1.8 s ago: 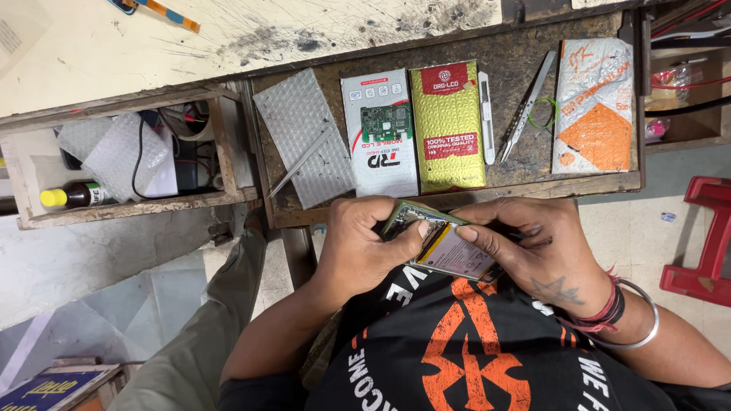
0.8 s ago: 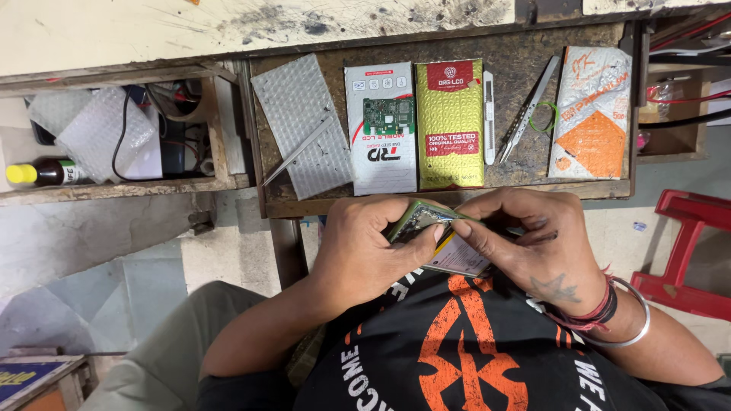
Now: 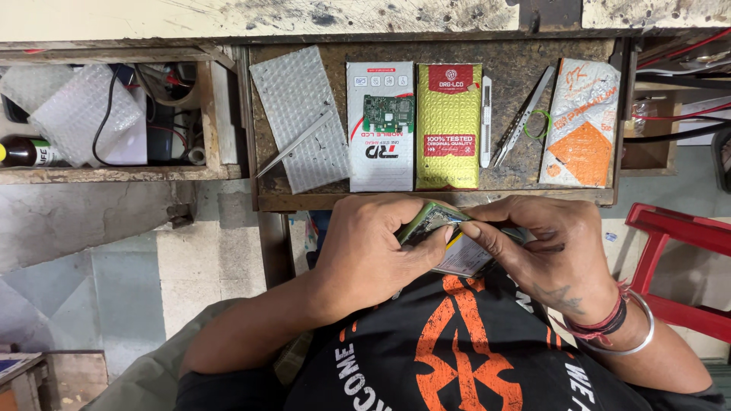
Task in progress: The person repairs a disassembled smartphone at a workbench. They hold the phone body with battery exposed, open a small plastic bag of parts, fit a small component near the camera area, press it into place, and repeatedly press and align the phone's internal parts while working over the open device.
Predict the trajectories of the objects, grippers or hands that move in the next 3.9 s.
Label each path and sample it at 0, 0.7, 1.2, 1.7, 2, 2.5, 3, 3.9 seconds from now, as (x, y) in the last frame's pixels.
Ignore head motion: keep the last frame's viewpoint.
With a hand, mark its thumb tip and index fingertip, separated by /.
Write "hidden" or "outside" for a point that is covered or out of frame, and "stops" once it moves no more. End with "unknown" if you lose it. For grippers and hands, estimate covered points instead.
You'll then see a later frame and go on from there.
opened smartphone with exposed battery: (453, 239) (456, 241) (457, 239) (453, 232) (450, 229) (438, 217) (443, 222) (446, 222)
left hand: (447, 232)/(438, 220) (452, 235)/(445, 225) (450, 230)/(440, 222) (449, 219)/(440, 214) (445, 219)/(436, 213) (428, 207)/(433, 193) (438, 209)/(442, 192) (438, 210)/(445, 199)
right hand: (472, 226)/(476, 213) (476, 228)/(481, 220) (476, 225)/(479, 217) (465, 217)/(475, 206) (463, 213)/(473, 202) (443, 262)/(451, 199) (438, 273)/(450, 198) (443, 266)/(458, 198)

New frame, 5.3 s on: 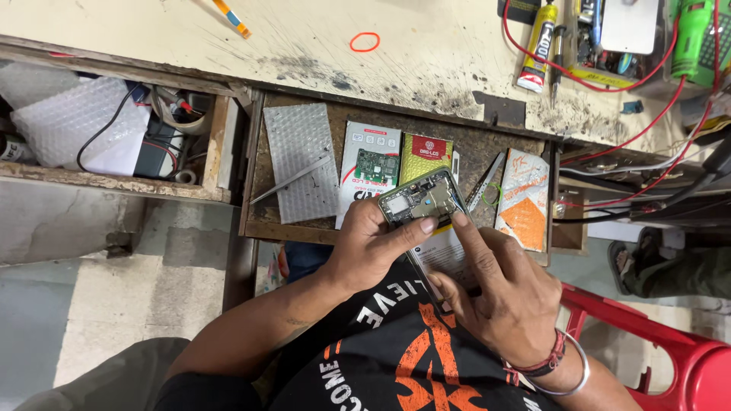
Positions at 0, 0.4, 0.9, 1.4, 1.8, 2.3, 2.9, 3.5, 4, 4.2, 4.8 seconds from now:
opened smartphone with exposed battery: (435, 237) (420, 239) (418, 235) (419, 241) (412, 230) stops
left hand: (429, 225)/(440, 215) (419, 224)/(428, 216) (419, 217)/(424, 209) (420, 212)/(426, 208) (415, 211)/(419, 202) (417, 204)/(420, 189) (418, 205)/(419, 192) (420, 206)/(419, 192) (415, 203)/(415, 191) stops
right hand: (434, 274)/(460, 213) (424, 271)/(440, 210) (420, 270)/(441, 205) (420, 273)/(444, 203) (416, 271)/(440, 199) (410, 272)/(440, 195) (412, 275)/(443, 198) (411, 275)/(445, 196) (409, 273)/(442, 193) (409, 270)/(441, 191) (411, 268)/(441, 191)

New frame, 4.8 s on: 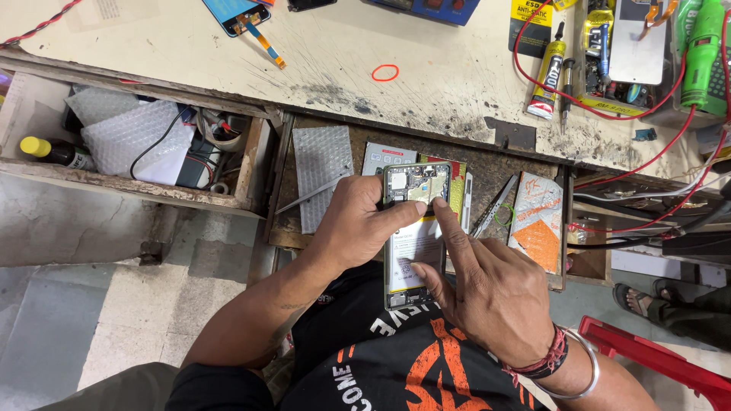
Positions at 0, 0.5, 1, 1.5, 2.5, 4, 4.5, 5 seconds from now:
opened smartphone with exposed battery: (416, 234) (414, 236) (411, 230) (423, 210) (417, 202) (425, 200) stops
left hand: (421, 206)/(421, 197) (420, 209)/(420, 200) (415, 203)/(417, 198) (420, 196)/(424, 190) (392, 217)/(395, 164) (405, 208)/(403, 156) (401, 200)/(399, 149) (405, 198)/(405, 148)
right hand: (417, 267)/(445, 198) (420, 267)/(444, 199) (430, 261)/(455, 205) (427, 246)/(459, 185) (448, 222)/(449, 167) (563, 70)/(578, 44) unknown

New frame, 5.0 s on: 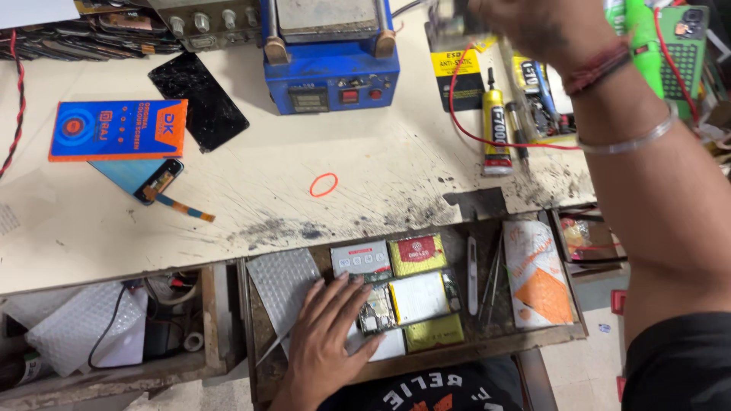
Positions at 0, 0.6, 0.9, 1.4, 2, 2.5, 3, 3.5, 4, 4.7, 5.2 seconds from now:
small clear plastic zip bag: hidden (404, 206) (405, 220) (404, 214) (392, 205) (393, 207) (397, 212) (396, 210) (407, 203) (425, 209) (424, 207)
black motherboard cover plate: hidden (408, 222) (414, 233) (429, 220) (455, 198) (447, 186) (458, 187) stops
left hand: (384, 336)/(366, 285) (417, 228)/(405, 166) (412, 241)/(403, 190) (408, 232)/(401, 183) (399, 224)/(390, 178) (395, 226)/(387, 183) (401, 232)/(398, 183) (400, 230)/(399, 178) (428, 226)/(410, 171) (449, 232)/(414, 164) (410, 212)/(402, 179)

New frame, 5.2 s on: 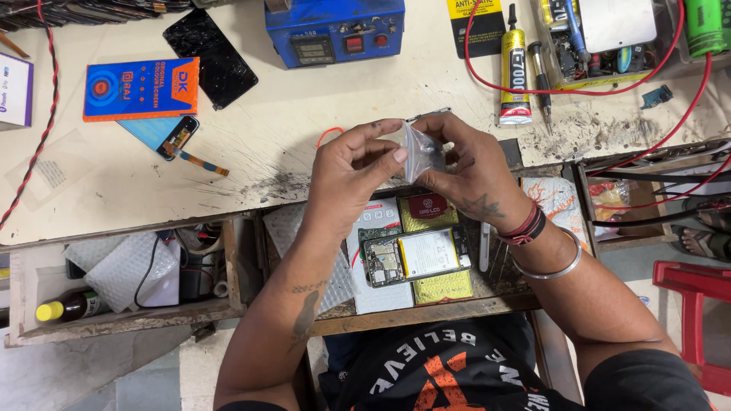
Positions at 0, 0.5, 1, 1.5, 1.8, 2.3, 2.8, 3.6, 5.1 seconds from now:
small clear plastic zip bag: (420, 153) (419, 156) (411, 153) (418, 150) (413, 141) (418, 148) (405, 143) (392, 130) (362, 116)
left hand: (404, 156)/(399, 125) (399, 156)/(398, 127) (393, 153)/(392, 128) (407, 154)/(408, 134) (406, 149)/(404, 120) (404, 131)/(420, 114) (384, 136)/(394, 108) (397, 162)/(379, 104) (392, 160)/(360, 94)
right hand: (418, 176)/(416, 132) (415, 181)/(416, 132) (402, 189)/(417, 118) (423, 146)/(427, 130) (426, 144)/(435, 127) (400, 183)/(412, 109) (404, 168)/(405, 123) (401, 146)/(389, 114) (385, 120)/(377, 101)

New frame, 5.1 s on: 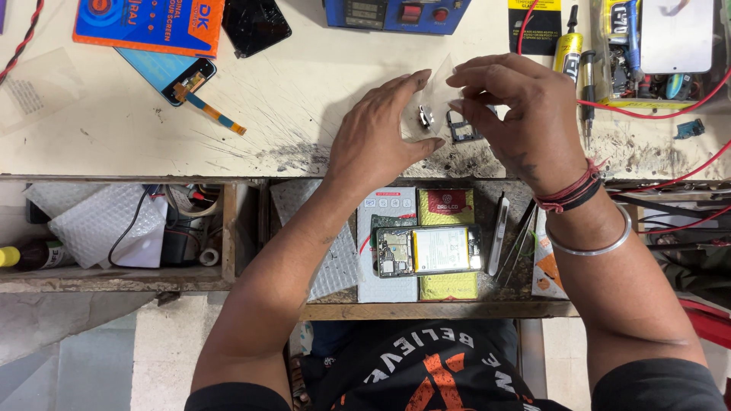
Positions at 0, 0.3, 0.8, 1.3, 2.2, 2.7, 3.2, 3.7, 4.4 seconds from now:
small clear plastic zip bag: (437, 94) (458, 83) (450, 89) (445, 92) (492, 71) stops
small phone camera module: (425, 116) (425, 116) (425, 116) (425, 116) (431, 114) (431, 115) (439, 116) (439, 116) (446, 117)
left hand: (439, 148)/(420, 69) (438, 149)/(421, 72) (445, 149)/(425, 69) (432, 134)/(417, 67) (422, 120)/(426, 95) (419, 118)/(427, 100) (429, 131)/(430, 106) (428, 126)/(424, 115) (415, 121)/(418, 102)
right hand: (457, 103)/(456, 80) (479, 92)/(487, 70) (469, 108)/(474, 94) (469, 113)/(485, 83) (449, 130)/(457, 112) (448, 129)/(445, 121) (461, 114)/(462, 110) stops

